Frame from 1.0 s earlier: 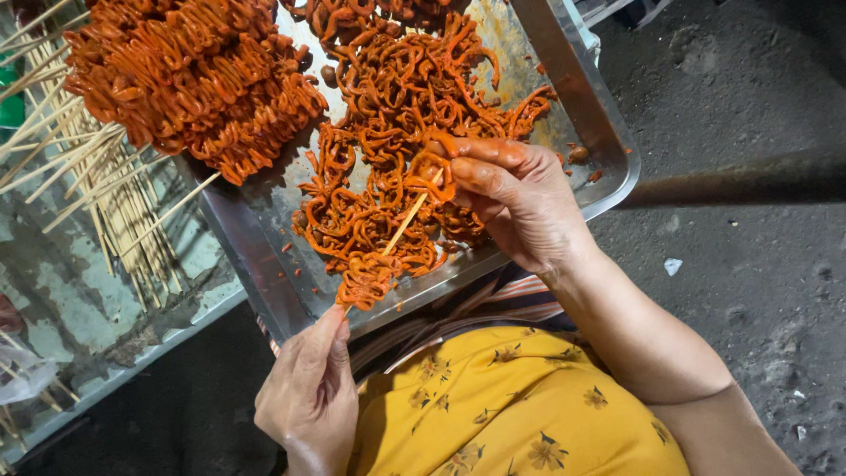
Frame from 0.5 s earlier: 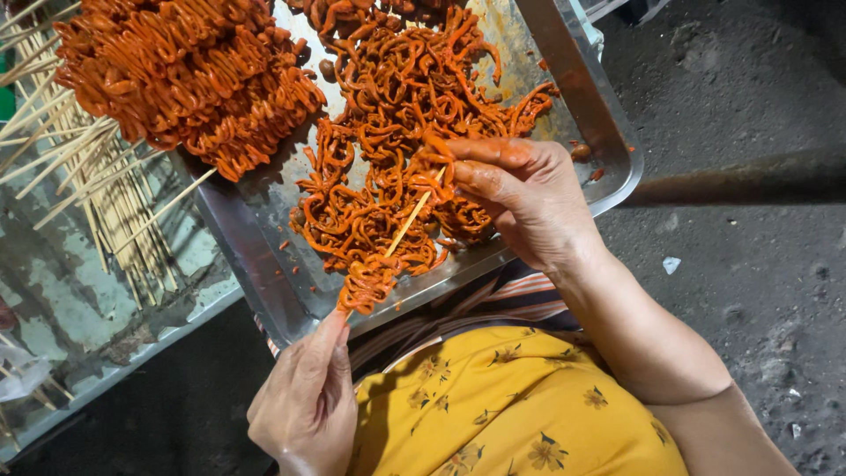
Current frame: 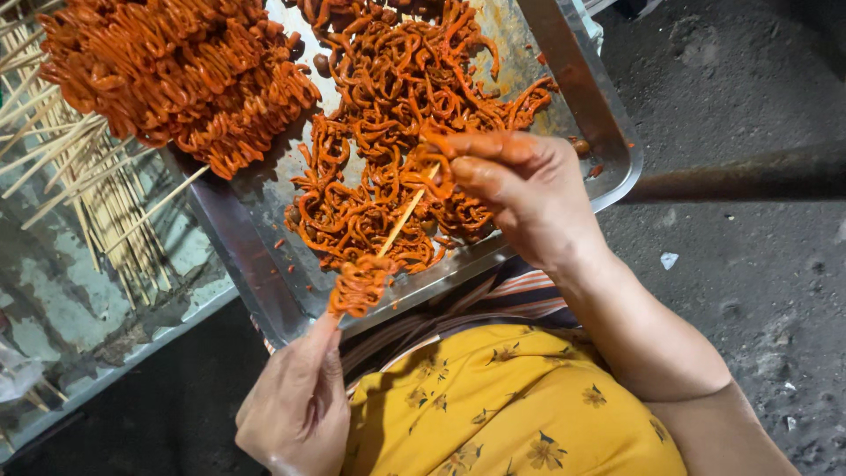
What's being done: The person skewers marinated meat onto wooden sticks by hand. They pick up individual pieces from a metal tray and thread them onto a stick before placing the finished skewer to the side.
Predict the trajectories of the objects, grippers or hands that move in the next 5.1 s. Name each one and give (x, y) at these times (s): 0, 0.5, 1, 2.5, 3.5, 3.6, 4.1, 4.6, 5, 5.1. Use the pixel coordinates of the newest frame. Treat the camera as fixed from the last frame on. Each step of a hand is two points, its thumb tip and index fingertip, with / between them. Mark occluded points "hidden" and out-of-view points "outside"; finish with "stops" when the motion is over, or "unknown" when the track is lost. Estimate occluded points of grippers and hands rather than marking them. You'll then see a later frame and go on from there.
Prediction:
orange marinated meat strand: (430, 165) (423, 169) (424, 173) (432, 195) (439, 188) (438, 187) (435, 188) (438, 191) (426, 191) (427, 189)
left hand: (336, 331)/(325, 313) (332, 325)/(320, 310) (327, 328)/(315, 309) (315, 325)/(303, 312) (320, 329)/(310, 314) (321, 330)/(311, 315) (326, 324)/(317, 310) (335, 322)/(325, 311) (326, 325)/(317, 314) (330, 326)/(321, 314)
right hand: (465, 172)/(456, 146) (456, 159)/(447, 140) (459, 174)/(451, 153) (461, 170)/(446, 154) (470, 167)/(461, 154) (467, 168)/(461, 154) (463, 178)/(454, 165) (461, 181)/(449, 164) (475, 169)/(450, 197) (473, 165)/(445, 184)

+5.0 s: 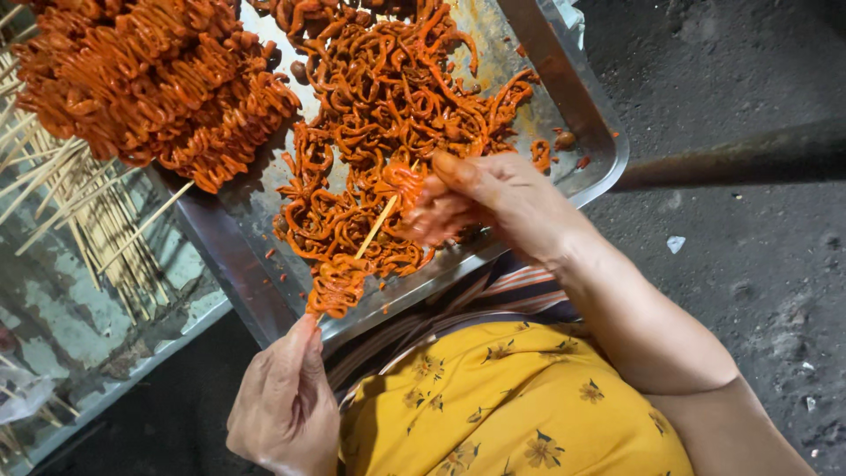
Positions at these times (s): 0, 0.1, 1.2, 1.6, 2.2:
right hand: (456, 161)/(432, 190) (452, 157)/(426, 178) (447, 165)/(439, 147) (447, 162)/(423, 137) (448, 150)/(436, 143)

